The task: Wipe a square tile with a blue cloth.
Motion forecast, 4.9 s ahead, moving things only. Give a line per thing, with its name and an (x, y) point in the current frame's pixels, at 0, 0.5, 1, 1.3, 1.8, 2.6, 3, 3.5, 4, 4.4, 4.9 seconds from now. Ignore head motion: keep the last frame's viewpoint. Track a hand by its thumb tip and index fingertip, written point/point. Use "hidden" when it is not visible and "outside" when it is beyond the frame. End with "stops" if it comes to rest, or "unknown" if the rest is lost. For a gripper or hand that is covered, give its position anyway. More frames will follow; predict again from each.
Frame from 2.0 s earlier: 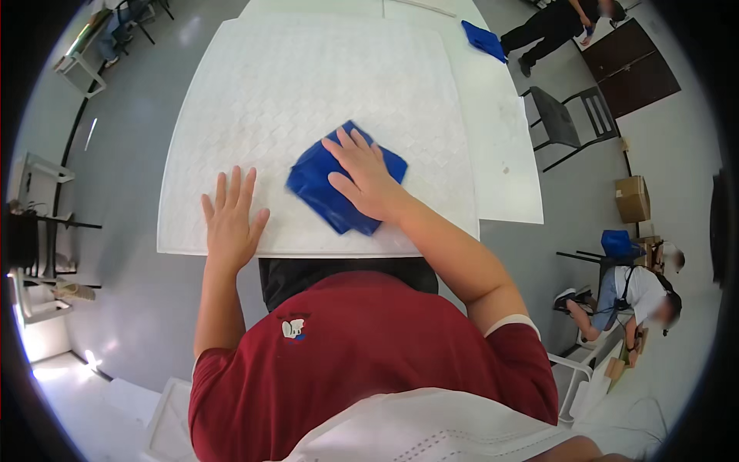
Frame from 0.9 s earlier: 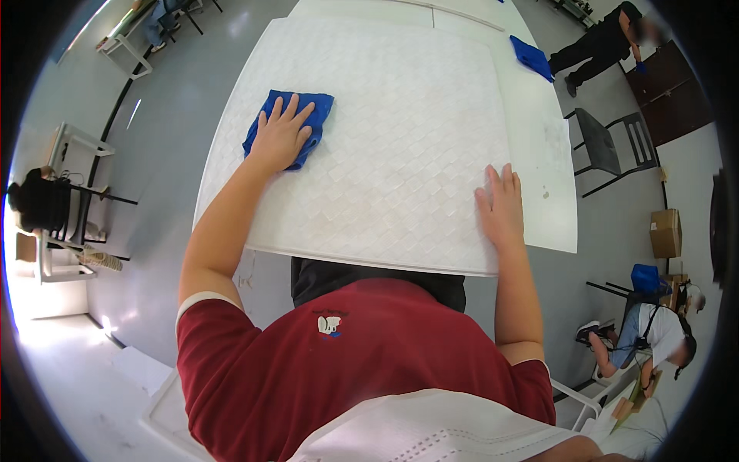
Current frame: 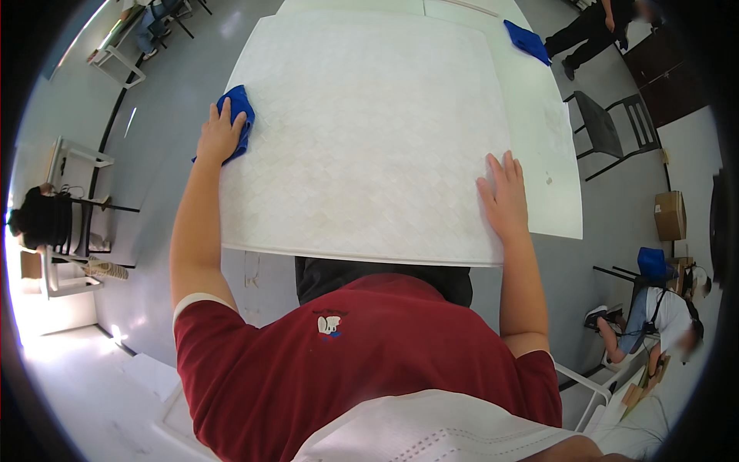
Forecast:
blue cloth: (230, 125) (218, 159) (215, 161) (208, 199) (207, 214) (227, 216) (250, 211) (303, 208) (360, 205) (378, 207) (399, 209)
left hand: (242, 113)/(226, 98) (219, 143)/(204, 125) (216, 146)/(203, 132) (206, 184)/(193, 165) (199, 198)/(190, 182) (247, 213)/(237, 182) (271, 208)/(273, 177) unknown

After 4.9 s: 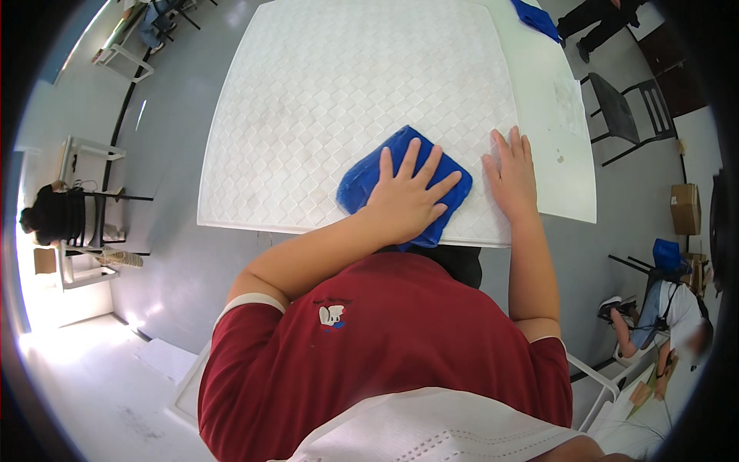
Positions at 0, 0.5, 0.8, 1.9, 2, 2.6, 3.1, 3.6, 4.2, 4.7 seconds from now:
blue cloth: (405, 187) (413, 192) (411, 188) (483, 194) (484, 194) (497, 194) (509, 175) (491, 136) (480, 70) (445, 67)
left hand: (440, 206)/(456, 173) (419, 184)/(419, 134) (321, 181)/(313, 140) (300, 189)/(295, 154) unknown
right hand: (487, 158)/(498, 132) (457, 169)/(467, 131) (378, 205)/(381, 153) (463, 199)/(487, 160) (467, 197)/(486, 161) (490, 198)/(513, 167) (508, 172)/(519, 150) (471, 136)/(484, 105) (469, 55)/(474, 46) (414, 65)/(431, 43)

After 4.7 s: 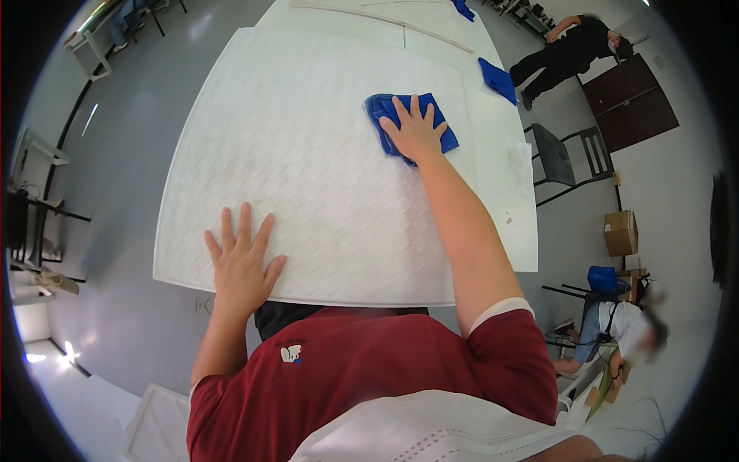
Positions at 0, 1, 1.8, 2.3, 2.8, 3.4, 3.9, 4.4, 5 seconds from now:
blue cloth: (410, 127) (317, 133) (222, 87) (204, 150) (267, 163) (287, 139) (386, 141) (398, 116) (438, 156)
right hand: (380, 121)/(398, 98) (464, 217)/(475, 193) (453, 233)/(465, 211) (453, 229)/(465, 208) (454, 229)/(465, 209) (452, 229)/(464, 209) (460, 227)/(471, 207) (453, 232)/(469, 210) (455, 227)/(476, 204)

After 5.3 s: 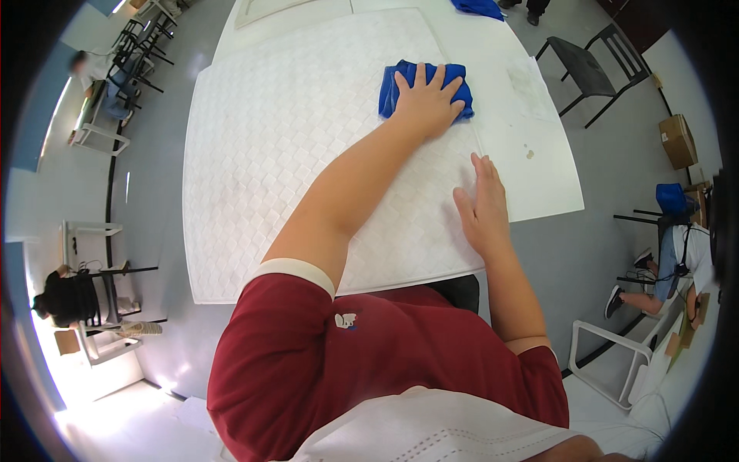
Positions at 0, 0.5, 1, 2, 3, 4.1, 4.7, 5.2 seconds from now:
blue cloth: (426, 91) (310, 82) (296, 97) (265, 130) (335, 119) (415, 109) (423, 123) (434, 140)
left hand: (460, 104)/(456, 77) (339, 76)/(326, 58) unknown
right hand: (456, 192)/(475, 156) (457, 190)/(476, 156) (458, 185)/(473, 154) (461, 186)/(475, 156) (453, 185)/(468, 154) (461, 183)/(476, 152) (466, 173)/(483, 146) (477, 172)/(491, 145)

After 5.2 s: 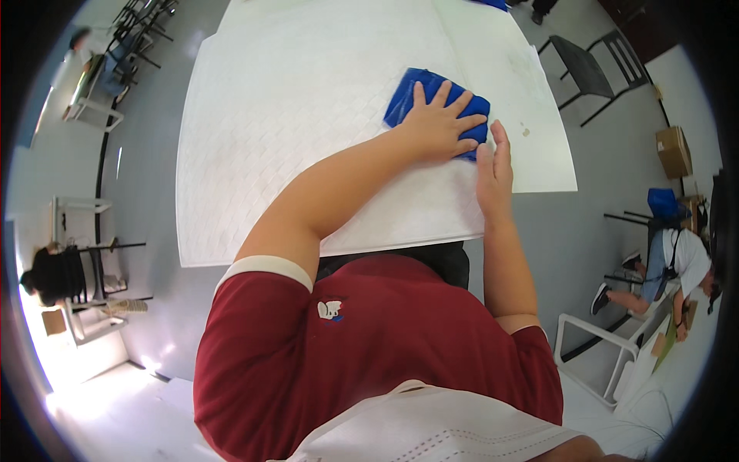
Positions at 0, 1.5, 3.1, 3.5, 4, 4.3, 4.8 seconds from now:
blue cloth: (439, 113) (462, 188) hidden (203, 197) (200, 171) (214, 158) (247, 140)
left hand: (472, 143)/(480, 115) (482, 242)/(505, 222) unknown
right hand: (480, 144)/(494, 122) (555, 196)/(555, 164) (439, 205)/(441, 175) unknown

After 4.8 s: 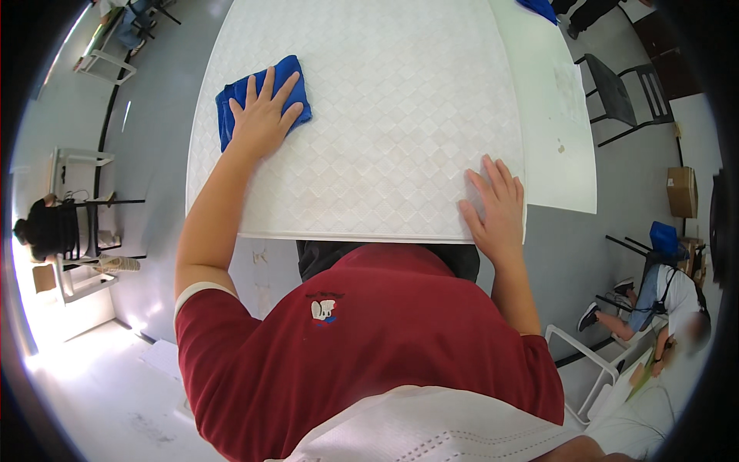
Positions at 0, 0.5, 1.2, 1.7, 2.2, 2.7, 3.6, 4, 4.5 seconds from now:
blue cloth: (271, 104) (317, 91) (380, 98) (395, 111) (410, 126) (411, 139) (370, 169) (258, 175) (211, 190)

